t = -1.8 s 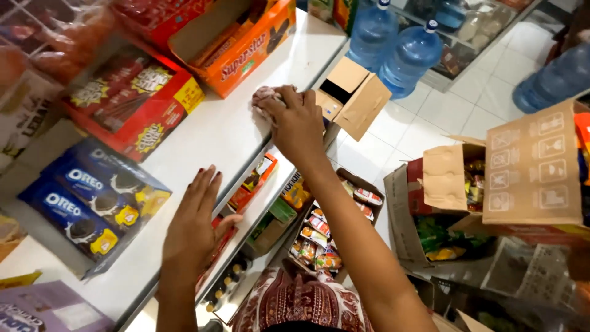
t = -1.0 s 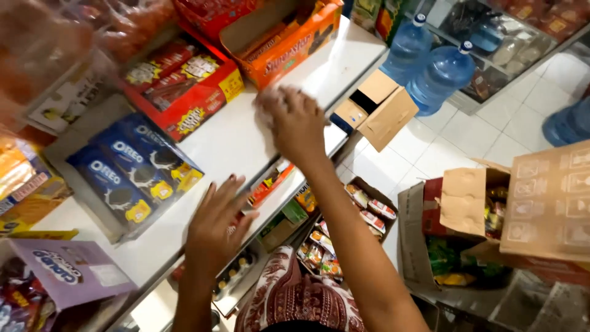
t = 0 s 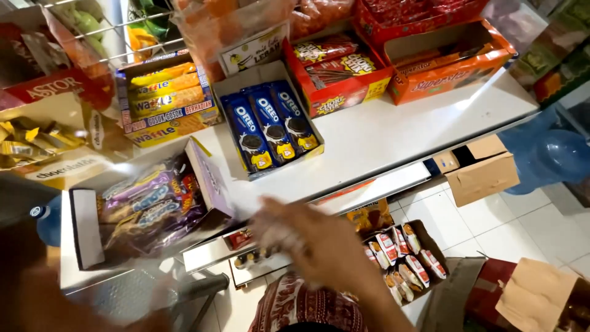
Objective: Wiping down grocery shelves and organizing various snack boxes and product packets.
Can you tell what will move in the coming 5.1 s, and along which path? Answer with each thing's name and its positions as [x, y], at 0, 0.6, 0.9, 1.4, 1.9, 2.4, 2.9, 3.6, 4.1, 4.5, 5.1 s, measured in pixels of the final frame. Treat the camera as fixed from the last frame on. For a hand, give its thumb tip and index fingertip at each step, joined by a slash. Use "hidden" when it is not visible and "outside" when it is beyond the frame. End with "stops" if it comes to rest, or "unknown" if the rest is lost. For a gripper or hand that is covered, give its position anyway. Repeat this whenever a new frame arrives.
checkered cleaning cloth: [272, 232] [200, 270] [241, 250] [245, 236] [288, 187] [315, 181] [297, 198] [325, 186] [357, 175] [388, 158] [481, 104]
purple Cloud 9 snack box: [152, 207] [135, 214] [155, 192] [167, 181] stops
right hand: [285, 241]/[267, 195] [203, 289]/[223, 215] [245, 266]/[236, 201] [248, 247]/[246, 183] [284, 206]/[291, 181] [310, 207]/[312, 184] [284, 217]/[291, 200] [313, 211]/[321, 190] [357, 193]/[361, 177] [390, 175]/[399, 154] [486, 117]/[492, 97]

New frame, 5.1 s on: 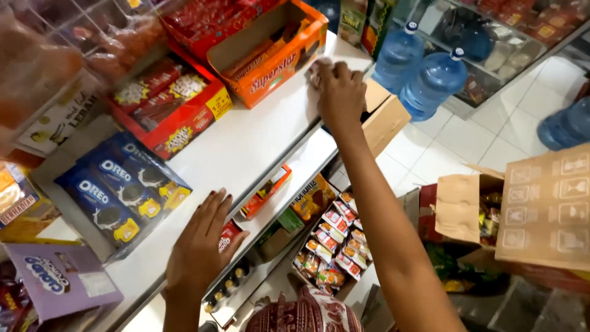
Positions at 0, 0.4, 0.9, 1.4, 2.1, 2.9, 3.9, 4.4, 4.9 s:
checkered cleaning cloth: [320, 74] [325, 54] [314, 86] [239, 120] [334, 62] [283, 108] [203, 222] [283, 128] [213, 209]
left hand: [247, 231]/[227, 196] [243, 226]/[227, 196] [244, 232]/[226, 201] [246, 251]/[200, 208] [256, 244]/[227, 197] [247, 246]/[222, 208] [199, 280]/[187, 263] [206, 244]/[201, 229] [219, 250]/[196, 222]
right hand: [329, 83]/[325, 64] [323, 61]/[328, 42] [318, 94]/[322, 75] [242, 135]/[237, 120] [338, 68]/[336, 55] [286, 127]/[283, 111] [216, 235]/[201, 210] [291, 145]/[285, 128] [230, 218]/[217, 201]

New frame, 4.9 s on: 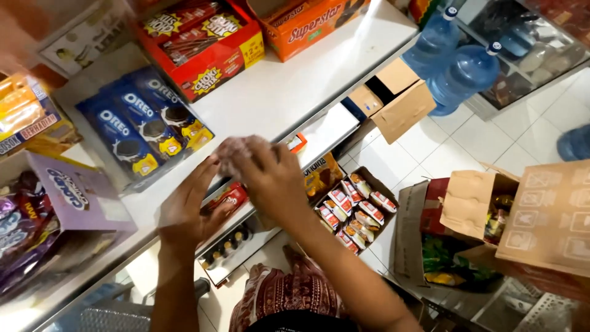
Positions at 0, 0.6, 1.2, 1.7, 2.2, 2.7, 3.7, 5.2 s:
checkered cleaning cloth: [234, 155] [250, 155] [308, 127] [291, 143] [316, 119] [309, 93] [214, 175] [127, 277]
left hand: [235, 197]/[217, 164] [236, 190]/[223, 167] [240, 187]/[234, 158] [231, 182]/[239, 155] [218, 193]/[225, 169] [227, 219]/[208, 178] [204, 224]/[188, 199] outside
right hand: [249, 168]/[239, 147] [266, 169]/[259, 152] [297, 142]/[294, 132] [299, 155]/[307, 138] [320, 128]/[319, 116] [305, 112]/[305, 94] [236, 186]/[216, 172] [134, 285]/[106, 277]

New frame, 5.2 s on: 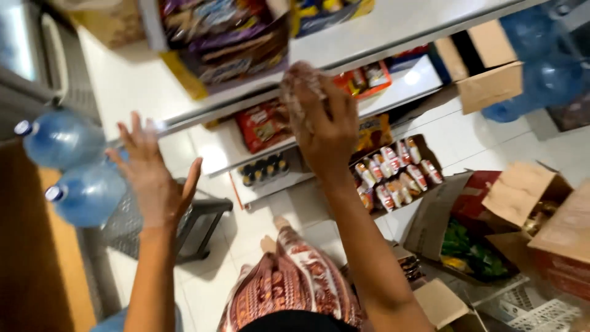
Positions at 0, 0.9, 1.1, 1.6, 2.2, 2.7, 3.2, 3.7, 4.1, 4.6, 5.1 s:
checkered cleaning cloth: [300, 90] [361, 52] [310, 74] [327, 65] [326, 64] [324, 60] [327, 56] [210, 153] [132, 135] [132, 138] [128, 145]
left hand: [201, 158]/[147, 121] [204, 144]/[165, 125] [183, 146]/[144, 129] [146, 140]/[144, 121] [148, 143]/[143, 121] [133, 145]/[139, 126] [134, 143]/[138, 125] [101, 142]/[107, 127] [74, 148]/[79, 124] outside outside
right hand: [294, 105]/[293, 78] [349, 79]/[360, 47] [311, 96]/[312, 69] [323, 87]/[328, 58] [325, 83]/[327, 54] [320, 83]/[328, 50] [330, 77]/[330, 51] [218, 152]/[232, 139] [124, 144]/[128, 128] [128, 146]/[131, 131] [123, 152]/[128, 140]

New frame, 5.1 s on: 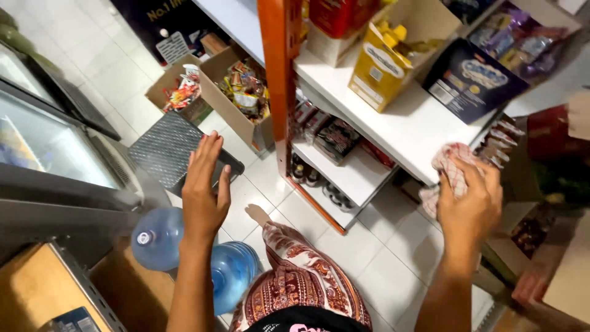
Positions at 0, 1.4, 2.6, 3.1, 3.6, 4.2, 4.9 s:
checkered cleaning cloth: [449, 171] [209, 23] [241, 25] [240, 25] [235, 64] [240, 117] [202, 60]
left hand: [227, 167]/[220, 138] [149, 3]/outside [222, 32]/[228, 17] [209, 44]/[208, 22] [211, 56]/[216, 39] [168, 42]/[171, 34] [163, 120]/[148, 119]
right hand: [438, 180]/[451, 165] [215, 39]/[203, 11] [240, 31]/[239, 22] [239, 34]/[239, 23] [235, 66]/[236, 55] [236, 120]/[243, 113] [204, 68]/[203, 51]

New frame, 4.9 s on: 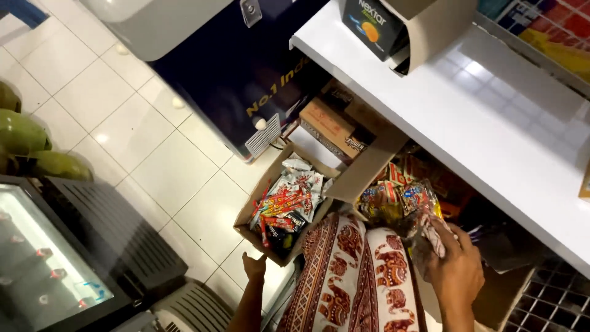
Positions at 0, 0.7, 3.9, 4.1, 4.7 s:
checkered cleaning cloth: [430, 240] [398, 223] outside outside hidden
small cardboard box of red and white snack packets: [286, 205] [283, 217] hidden hidden hidden
left hand: [268, 252]/[243, 250] [255, 252]/[254, 260] outside/[550, 315] outside unknown
right hand: [434, 257]/[435, 223] [405, 235]/[404, 199] outside outside unknown

